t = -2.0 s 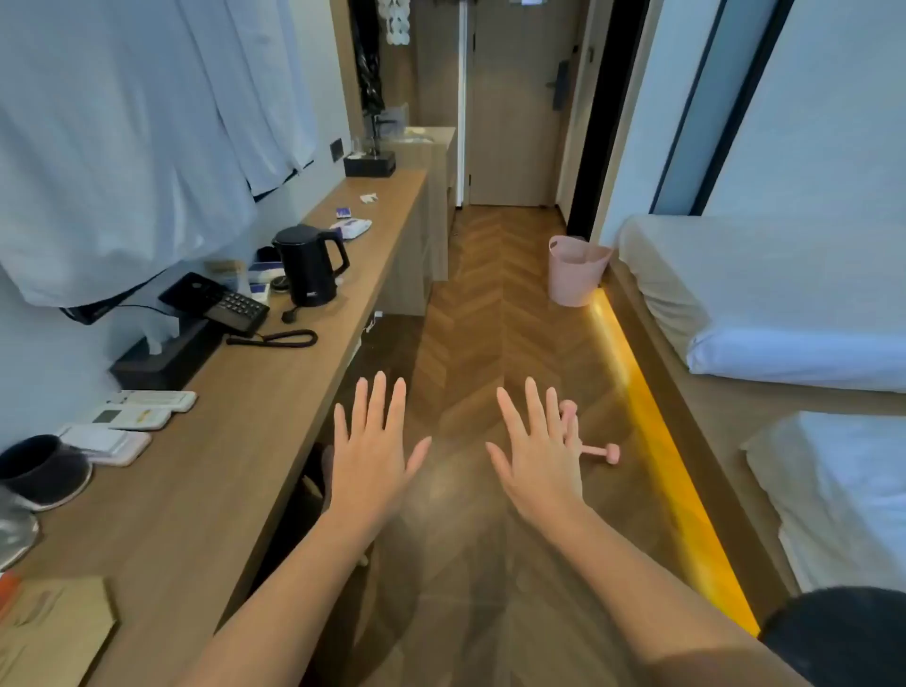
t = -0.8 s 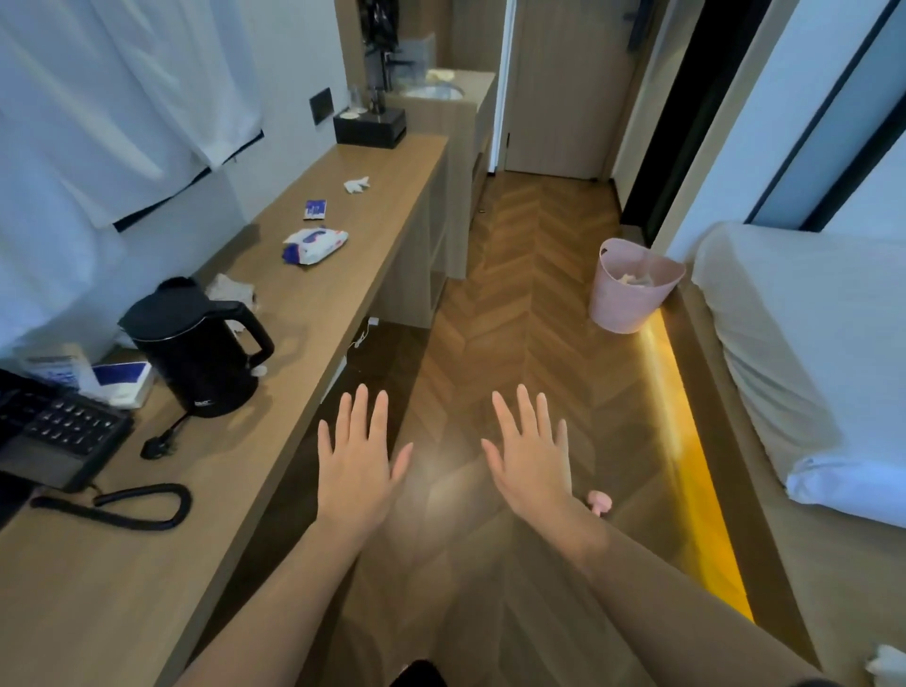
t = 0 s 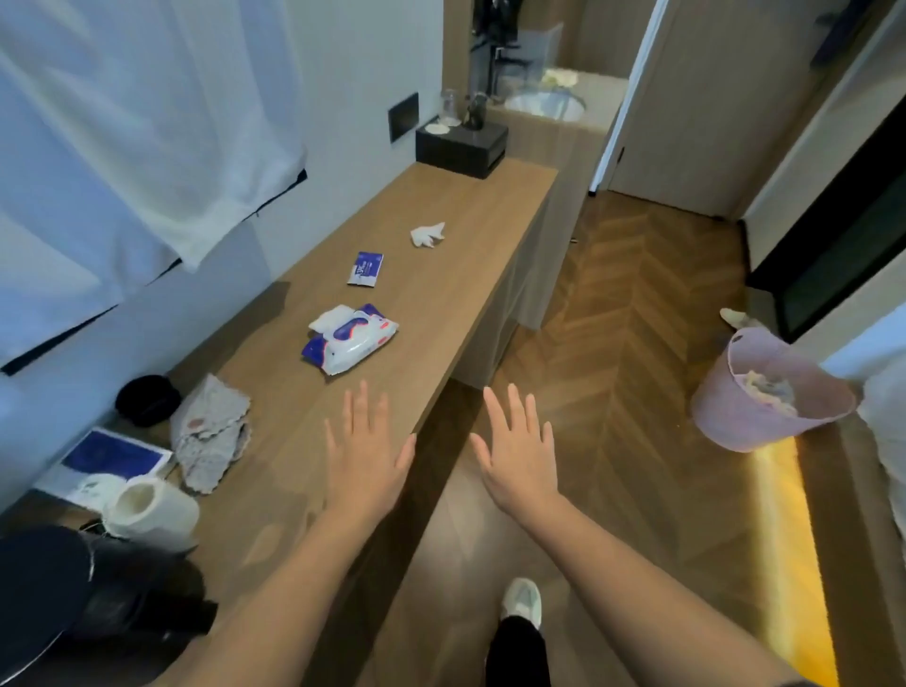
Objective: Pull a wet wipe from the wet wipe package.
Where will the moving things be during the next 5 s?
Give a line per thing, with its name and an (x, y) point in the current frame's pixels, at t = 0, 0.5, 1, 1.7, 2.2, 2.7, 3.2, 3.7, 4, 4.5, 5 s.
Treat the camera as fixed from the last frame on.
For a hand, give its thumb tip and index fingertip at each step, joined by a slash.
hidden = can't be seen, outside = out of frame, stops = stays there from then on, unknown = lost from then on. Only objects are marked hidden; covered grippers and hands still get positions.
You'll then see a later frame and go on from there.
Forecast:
left hand: (411, 427)/(381, 385) (412, 335)/(378, 319) (361, 330)/(333, 325) (357, 320)/(342, 337) (348, 321)/(348, 333) (344, 332)/(350, 335) (331, 338)/(343, 333) (332, 345)/(339, 345) stops
right hand: (475, 428)/(490, 385) (459, 330)/(456, 300) (397, 323)/(388, 301) (381, 329)/(365, 314) (379, 329)/(358, 309) (377, 338)/(352, 317) (378, 332)/(352, 312) (356, 333)/(355, 331) (350, 338)/(353, 340) (367, 352)/(358, 342) (348, 334)/(348, 339)

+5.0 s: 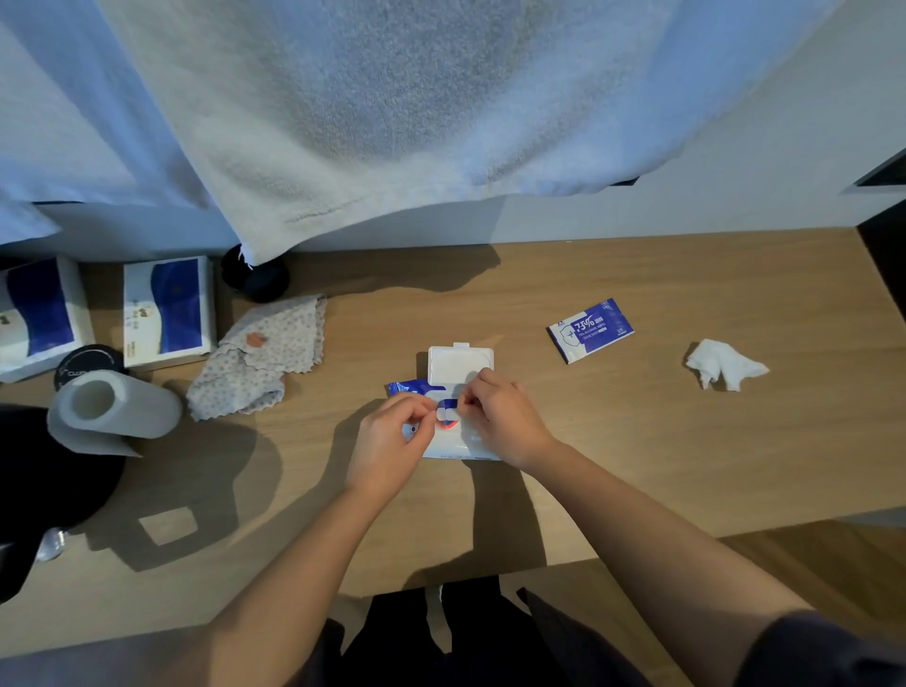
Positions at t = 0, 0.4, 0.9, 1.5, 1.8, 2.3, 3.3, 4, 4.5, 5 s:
blue and white wet wipe package: (452, 416) (452, 418) (454, 418) (457, 431) (461, 432) (465, 439) (453, 421) stops
white wet wipe: hidden hidden hidden hidden hidden (469, 423) (539, 375) (504, 418) (513, 426) (503, 408)
left hand: (428, 416)/(431, 420) (430, 420)/(432, 420) (433, 421)/(436, 402) (451, 443)/(438, 413) (462, 449)/(453, 392) (461, 444)/(456, 391) (442, 417)/(435, 407) (501, 420)/(502, 396) (499, 425)/(492, 425) (473, 397)/(489, 392)
right hand: (467, 402)/(463, 404) (456, 409)/(458, 406) (463, 401)/(464, 406) (468, 416)/(466, 422) (472, 416)/(476, 426) (482, 418)/(479, 427) (562, 365)/(561, 373) (516, 393)/(508, 401) (518, 389)/(498, 402) (528, 412)/(509, 397)

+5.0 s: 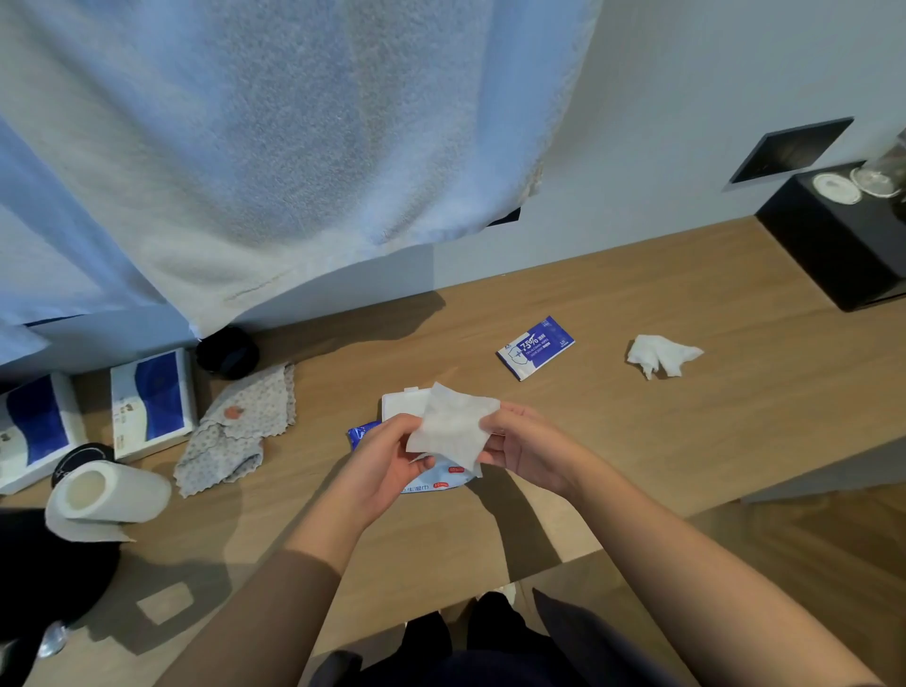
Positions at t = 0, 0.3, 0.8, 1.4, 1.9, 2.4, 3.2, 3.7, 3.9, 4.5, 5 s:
white wet wipe: (453, 426) (454, 450) (464, 440) (475, 449) (474, 447) (453, 451) (445, 446) (361, 418) (326, 422) (333, 440) (406, 449)
white wet wipe: hidden hidden hidden hidden hidden hidden hidden (500, 434) (502, 441) (442, 443) (447, 459)
left hand: (423, 421)/(438, 415) (448, 434)/(455, 425) (447, 439)/(449, 430) (461, 429)/(448, 433) (465, 427)/(456, 435) (429, 413)/(432, 424) (436, 415)/(445, 427) (333, 388)/(341, 395) (309, 389)/(320, 390) (318, 407)/(333, 412) (397, 402)/(406, 423)
right hand: (476, 426)/(458, 416) (466, 433)/(467, 425) (487, 427)/(468, 420) (487, 437)/(465, 432) (485, 433)/(478, 423) (482, 433)/(468, 434) (463, 446)/(456, 456) (537, 446)/(508, 436) (524, 439)/(503, 424) (456, 432)/(452, 451) (452, 436)/(434, 443)

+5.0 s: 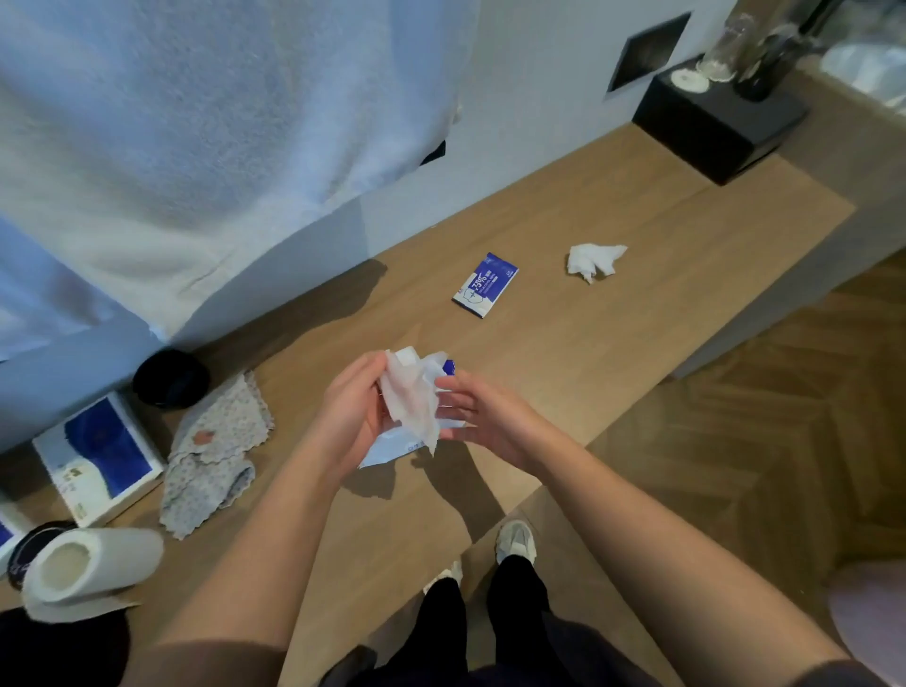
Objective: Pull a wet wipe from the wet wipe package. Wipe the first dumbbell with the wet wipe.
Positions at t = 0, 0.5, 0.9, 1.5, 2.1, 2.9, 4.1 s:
white wet wipe: (411, 398) (453, 394) (641, 473) outside outside outside outside
white wet wipe: (449, 397) (464, 408) (478, 419) hidden hidden hidden hidden
left hand: (387, 358)/(404, 372) (411, 357)/(416, 367) (616, 413)/(611, 420) outside outside outside outside
right hand: (446, 375)/(430, 389) (485, 378)/(476, 382) (690, 480)/(678, 479) outside outside outside outside

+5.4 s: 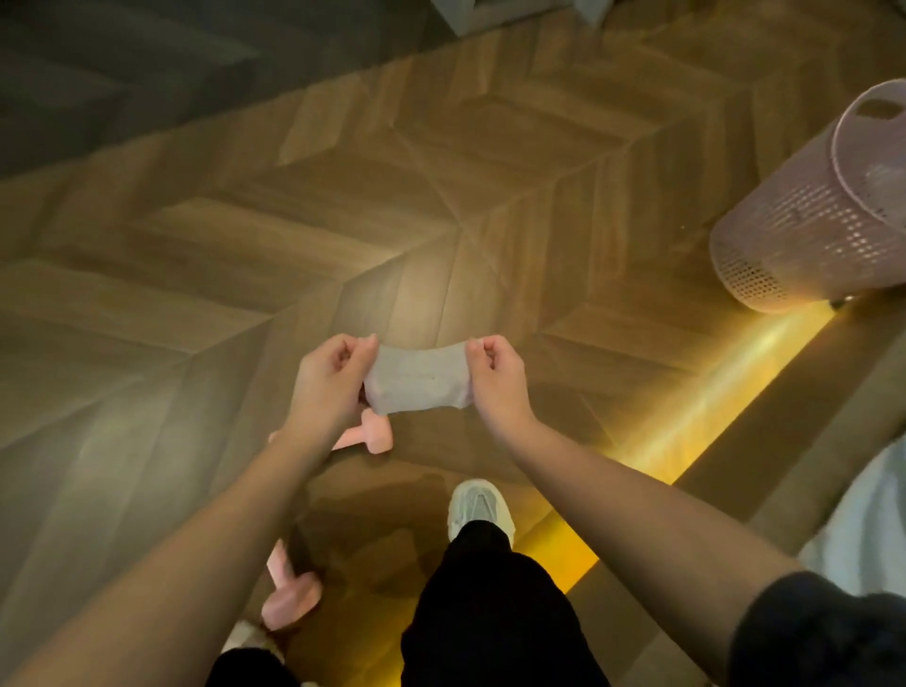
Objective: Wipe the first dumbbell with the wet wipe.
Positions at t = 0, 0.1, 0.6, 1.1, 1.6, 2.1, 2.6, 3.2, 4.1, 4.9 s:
white wet wipe: (419, 378) (405, 381) (385, 595) outside (242, 575) (224, 571) (206, 470) (295, 461) (217, 426) (140, 485)
pink dumbbell: (280, 567) (280, 567) (280, 567) (280, 567) (280, 567) (280, 567) (280, 567) (275, 554) (98, 585) outside
left hand: (371, 337)/(371, 367) (363, 339)/(364, 369) (327, 537)/(341, 572) outside (136, 554)/(244, 554) (157, 550)/(216, 549) (132, 466)/(146, 485) (249, 527)/(242, 538) (133, 489)/(120, 476) outside/(106, 540)
right hand: (472, 342)/(467, 359) (457, 345)/(454, 361) (400, 488)/(395, 526) (343, 647)/outside (208, 557)/(216, 527) (240, 558)/(206, 503) (225, 450)/(217, 443) (291, 445)/(295, 446) (188, 418)/(234, 428) (163, 470)/(144, 535)

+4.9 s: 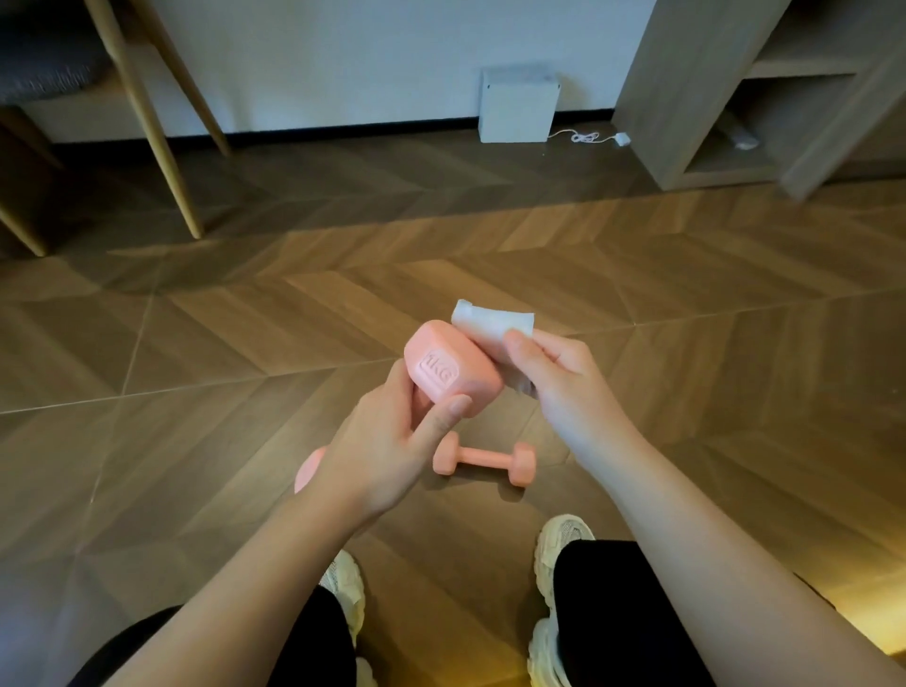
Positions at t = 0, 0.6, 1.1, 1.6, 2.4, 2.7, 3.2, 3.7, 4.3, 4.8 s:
white wet wipe: (494, 333) (471, 295) (466, 294) (454, 298) (454, 310) (453, 312) (451, 316) (459, 318) (462, 308) (481, 295)
pink dumbbell: (379, 425) (363, 396) (355, 403) (372, 408) (395, 430) (394, 433) (384, 434) (383, 428) (378, 412) (391, 390)
left hand: (467, 393)/(445, 371) (442, 352)/(427, 347) (434, 351)/(422, 381) (426, 347)/(423, 389) (421, 332)/(429, 415) (422, 339)/(432, 418) (410, 338)/(434, 411) (403, 334)/(432, 398) (387, 318)/(419, 392) (379, 310)/(401, 394)
right hand: (507, 330)/(482, 364) (485, 300)/(451, 318) (481, 300)/(450, 326) (468, 306)/(438, 322) (463, 308)/(431, 323) (464, 309)/(435, 332) (465, 315)/(438, 349) (470, 315)/(451, 356) (473, 317)/(484, 370) (492, 305)/(508, 356)

